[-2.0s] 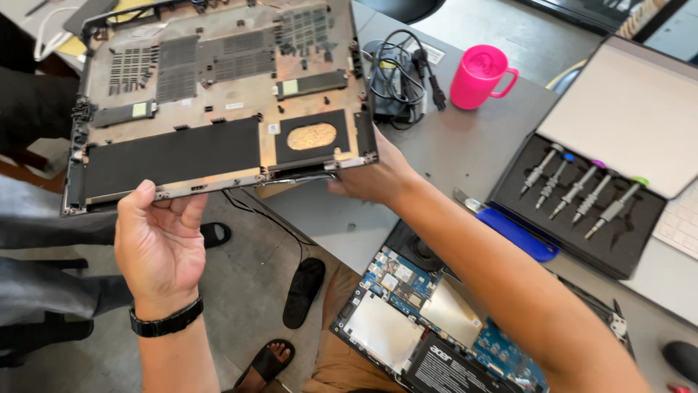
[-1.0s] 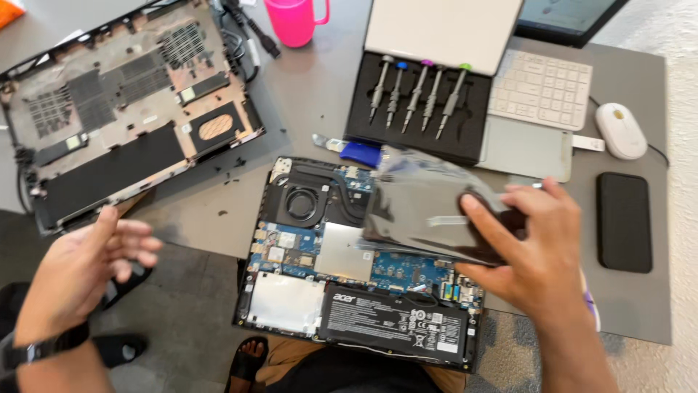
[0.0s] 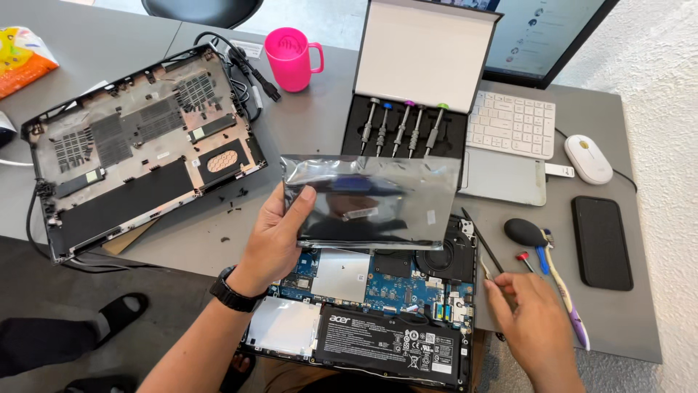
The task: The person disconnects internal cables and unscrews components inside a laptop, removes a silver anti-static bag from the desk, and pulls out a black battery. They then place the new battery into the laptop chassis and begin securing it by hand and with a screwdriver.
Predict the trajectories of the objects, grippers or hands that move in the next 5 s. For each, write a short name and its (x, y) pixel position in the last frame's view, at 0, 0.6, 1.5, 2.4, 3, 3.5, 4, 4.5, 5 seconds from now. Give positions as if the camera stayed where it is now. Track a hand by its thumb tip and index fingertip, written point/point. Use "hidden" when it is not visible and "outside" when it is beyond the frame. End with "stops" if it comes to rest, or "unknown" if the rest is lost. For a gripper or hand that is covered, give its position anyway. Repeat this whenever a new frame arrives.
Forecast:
silver anti-static bag: (369, 202) (396, 222) (392, 250) (367, 270) (372, 269) (338, 219) (334, 243) (336, 247) (325, 224)
black Acer battery: (365, 207) (391, 224) (389, 250) (364, 269) (367, 271) (335, 213) (329, 234) (330, 238) (309, 217)
curved metal tweezers: (486, 273) (513, 224) (476, 253) (477, 259) (460, 277) (453, 264) (411, 295) (434, 269) (488, 261)
left hand: (306, 194)/(320, 174) (330, 203)/(342, 190) (361, 289)/(379, 290) (346, 285)/(360, 287) (342, 301)/(359, 301) (333, 288)/(348, 254) (387, 257)/(395, 240) (387, 264)/(391, 259) (312, 231)/(325, 206)
right hand: (488, 290)/(496, 290) (510, 236)/(495, 206) (441, 251)/(456, 213) (429, 259)/(426, 225) (432, 237)/(435, 231) (430, 233)/(433, 240) (405, 248)/(399, 232) (422, 240)/(422, 241) (465, 239)/(456, 238)

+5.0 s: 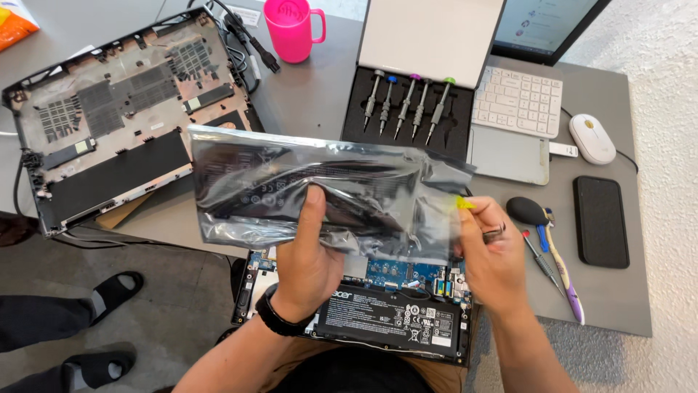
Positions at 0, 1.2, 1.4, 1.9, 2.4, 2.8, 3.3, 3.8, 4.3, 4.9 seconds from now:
silver anti-static bag: (327, 194) (342, 166) (342, 166) (353, 158) (325, 141) (198, 107) (227, 135) stops
black Acer battery: (311, 188) (318, 159) (322, 160) (367, 173) (391, 178) (472, 201) (494, 236) (382, 220) (381, 269) (396, 320)
left hand: (314, 202)/(327, 177) (351, 159)/(356, 145) (340, 153)/(339, 124) (368, 171)/(368, 178) (281, 136)/(322, 118) (174, 76)/(161, 81) unknown
right hand: (469, 211)/(460, 210) (468, 216)/(466, 201) (489, 204)/(472, 174) (448, 209)/(458, 227) (471, 192)/(465, 181) (547, 194)/(553, 209) (542, 175)/(520, 159) unknown

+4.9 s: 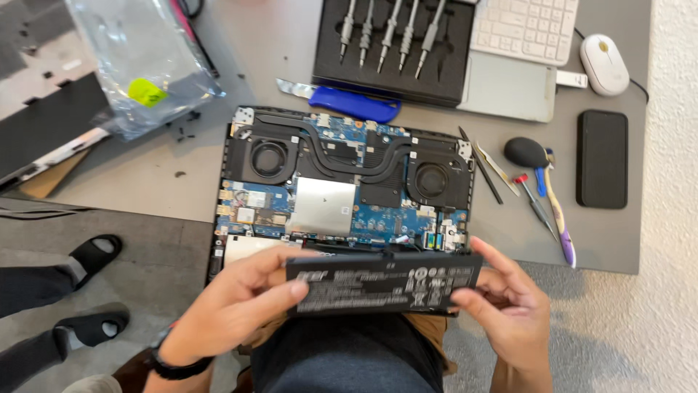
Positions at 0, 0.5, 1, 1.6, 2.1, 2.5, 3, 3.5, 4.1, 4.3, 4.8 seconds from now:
black Acer battery: (384, 284) (372, 339) (384, 304) (389, 307) (380, 299) (389, 311) (388, 310) (388, 277) (386, 226) (388, 227) (381, 226)
left hand: (303, 286)/(326, 256) (302, 338)/(327, 318) (307, 307)/(323, 281) (307, 310)/(306, 269) (306, 312)/(302, 281) (306, 311)/(301, 272) (307, 314)/(300, 279) (311, 278)/(314, 237) (303, 250)/(307, 178) (306, 250)/(312, 178) (306, 255)/(314, 176)
right hand: (456, 300)/(479, 240) (428, 378)/(453, 308) (435, 333)/(460, 272) (434, 343)/(464, 280) unknown

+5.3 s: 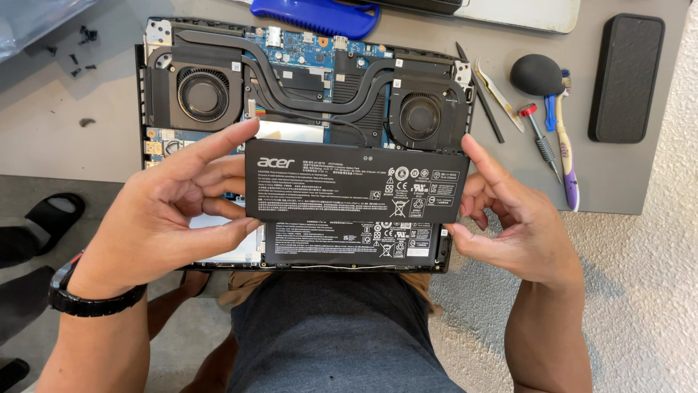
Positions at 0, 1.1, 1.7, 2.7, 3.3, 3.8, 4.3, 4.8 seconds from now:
black Acer battery: (356, 182) outside outside outside stops
curved metal tweezers: (499, 97) (499, 97) (499, 97) (499, 97) (482, 92) (572, 98) (456, 240) (335, 263)
left hand: (255, 227)/(258, 121) (271, 5)/outside (274, 4)/outside (268, 213)/(268, 188) (273, 233)/(261, 221) (279, 280)/(249, 230) (283, 280)/(248, 222) (268, 271)/(229, 246)
right hand: (449, 229)/(467, 141) (458, 1)/outside (446, 17)/outside (536, 124)/(545, 115) (491, 95)/(493, 88) (580, 114)/(565, 111) (413, 245)/(428, 222) (319, 279)/(317, 215)

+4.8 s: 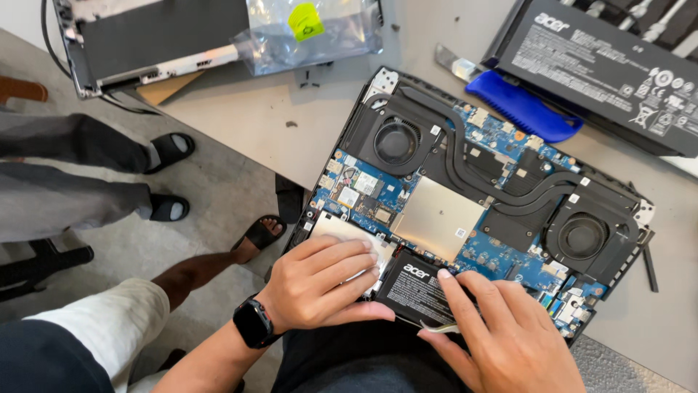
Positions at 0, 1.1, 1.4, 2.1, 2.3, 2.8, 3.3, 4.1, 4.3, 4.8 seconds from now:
black Acer battery with white sticker: (447, 306) (447, 306) (463, 303) (465, 316) (459, 316) (450, 311) stops
curved metal tweezers: (440, 327) (439, 312) (445, 314) (462, 341) (469, 348) outside outside outside outside outside
left hand: (399, 318)/(374, 279) (397, 329)/(380, 291) (398, 331)/(382, 291) (423, 334)/(437, 250) (417, 339)/(442, 265) (411, 332)/(453, 289) (413, 324)/(458, 302) (420, 327)/(452, 301) (421, 327)/(453, 299) (422, 337)/(452, 302)
right hand: (421, 337)/(445, 278) (426, 334)/(452, 276) (433, 336)/(455, 279) (447, 350)/(465, 292) (458, 365)/(481, 308) (515, 385)/(558, 377) (524, 383)/(568, 363) (524, 391)/(555, 374) outside/(565, 390) outside

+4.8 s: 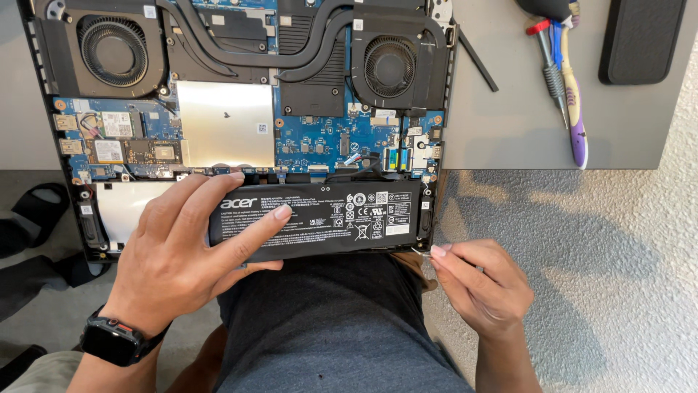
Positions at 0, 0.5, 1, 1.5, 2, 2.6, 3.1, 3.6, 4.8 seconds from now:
black Acer battery with white sticker: (314, 218) (313, 219) (314, 217) (312, 223) (305, 213) (332, 274) (235, 134) (271, 117) (299, 88)
curved metal tweezers: (431, 254) (429, 250) (428, 246) (421, 248) (428, 256) (453, 214) (483, 165) (514, 86) hidden
left hand: (282, 263)/(282, 212) (282, 263)/(282, 214) (282, 261)/(280, 211) (281, 271)/(274, 217) (260, 281)/(247, 226) (233, 380)/(230, 272) (115, 159)/(148, 88) (214, 215)/(215, 164) (116, 117)/(143, 95)
right hand: (435, 254)/(436, 253) (438, 248)/(436, 247) (438, 252)/(432, 246) (433, 262)/(428, 251) (433, 265)/(436, 249) (455, 286)/(427, 251) (436, 164)/(472, 100) (497, 89)/(533, 28) (424, 101)/(449, 34)

